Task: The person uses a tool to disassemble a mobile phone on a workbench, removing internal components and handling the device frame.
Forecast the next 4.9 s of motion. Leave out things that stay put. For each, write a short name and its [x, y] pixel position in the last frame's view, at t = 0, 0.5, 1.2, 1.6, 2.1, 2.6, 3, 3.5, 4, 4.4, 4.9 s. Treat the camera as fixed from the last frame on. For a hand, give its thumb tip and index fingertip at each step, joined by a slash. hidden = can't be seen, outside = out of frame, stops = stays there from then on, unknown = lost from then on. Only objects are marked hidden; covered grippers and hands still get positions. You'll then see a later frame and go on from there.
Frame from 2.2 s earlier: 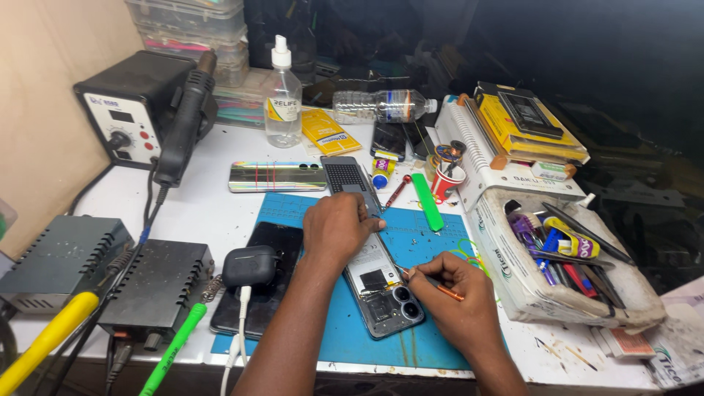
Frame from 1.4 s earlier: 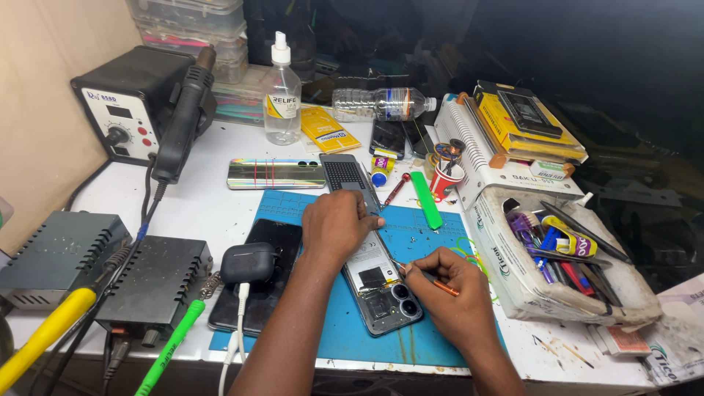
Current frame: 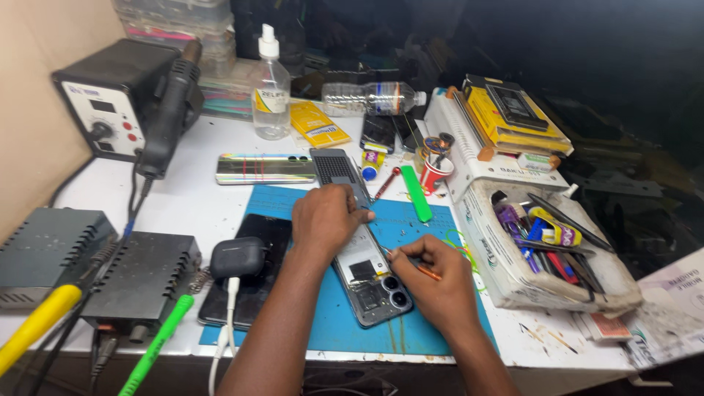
orange-handled precision knife: [416, 266] [416, 268] [419, 272] [421, 273] [408, 286] [411, 284] [414, 281] [420, 281] [418, 273] [424, 264] [420, 261]
right hand: [395, 256]/[398, 258] [396, 256]/[398, 261] [398, 259]/[401, 265] [400, 260]/[401, 266] [391, 278]/[400, 272] [393, 278]/[401, 267] [394, 277]/[401, 265] [401, 276]/[407, 271] [398, 267]/[403, 263] [405, 257]/[406, 259] [402, 254]/[403, 255]

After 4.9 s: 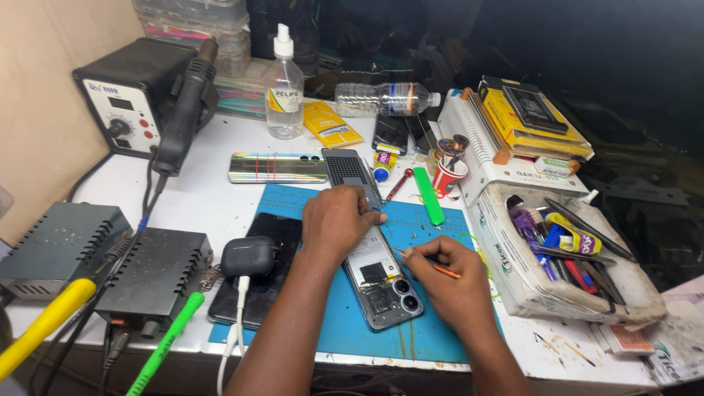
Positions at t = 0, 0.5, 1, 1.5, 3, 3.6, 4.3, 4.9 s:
orange-handled precision knife: [431, 265] [439, 273] [448, 276] [442, 274] [446, 302] [455, 302] [437, 281] [428, 266]
right hand: [412, 257]/[413, 258] [416, 263]/[419, 265] [423, 261]/[427, 268] [422, 263]/[426, 267] [424, 291]/[433, 283] [431, 291]/[438, 280] [419, 280]/[422, 266] [407, 265]/[414, 252]

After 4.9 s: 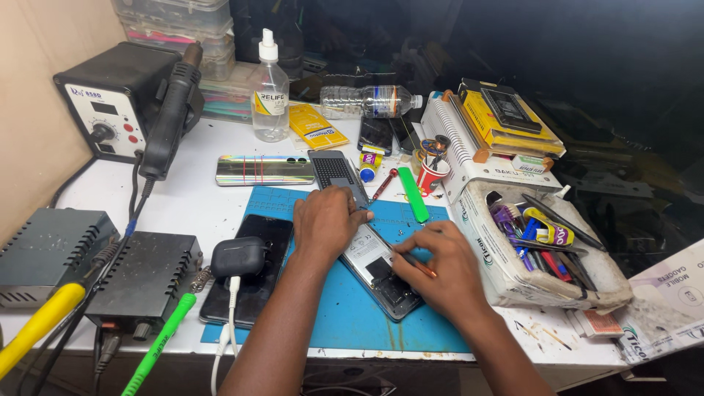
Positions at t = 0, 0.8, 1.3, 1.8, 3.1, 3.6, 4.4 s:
orange-handled precision knife: [416, 263] [427, 251] [422, 217] [414, 225] [411, 226] [425, 259] [426, 264]
right hand: [397, 262]/[402, 249] [398, 259]/[396, 246] [388, 242]/[410, 225] [383, 227]/[392, 220] [385, 234]/[394, 227] [407, 260]/[406, 252] [406, 265]/[410, 262]

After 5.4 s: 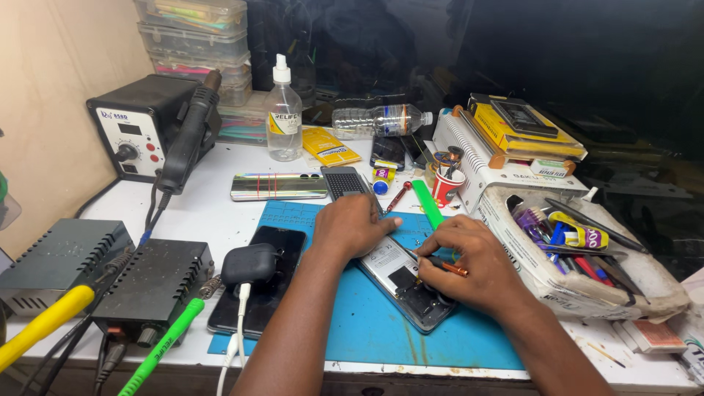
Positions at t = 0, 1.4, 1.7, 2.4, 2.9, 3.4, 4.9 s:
orange-handled precision knife: [440, 264] [435, 253] [438, 254] [437, 252] [429, 246] [422, 238] [430, 219]
left hand: [398, 226]/[370, 225] [387, 235]/[373, 226] [388, 234]/[374, 224] [389, 234]/[374, 225] [387, 233]/[374, 224] [382, 231]/[374, 227] [389, 229]/[376, 226]
right hand: [423, 268]/[427, 255] [417, 257]/[420, 249] [418, 259]/[421, 250] [421, 260]/[420, 247] [414, 254]/[412, 242] [408, 250]/[407, 237] [412, 220]/[408, 211]

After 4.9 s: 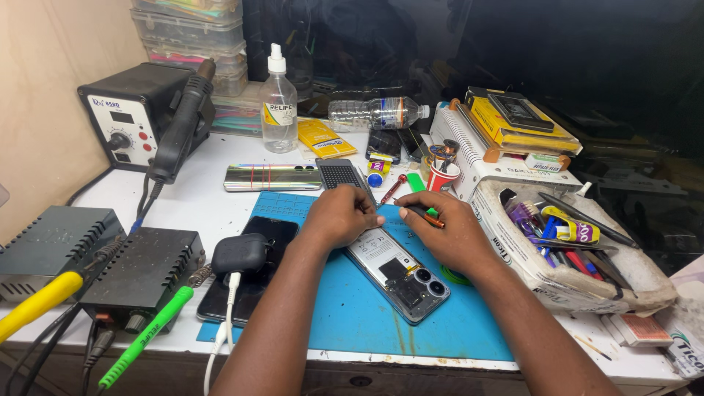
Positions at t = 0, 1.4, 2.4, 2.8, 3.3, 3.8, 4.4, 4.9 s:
orange-handled precision knife: [421, 215] [430, 232] [426, 246] [427, 242] [422, 237] [418, 236] [429, 248] [427, 244]
right hand: [402, 215]/[400, 206] [412, 233]/[409, 233] [407, 250]/[411, 240] [407, 244]/[412, 234] [400, 240]/[407, 232] [398, 234]/[400, 235] [406, 247]/[413, 246] [406, 243]/[413, 245]

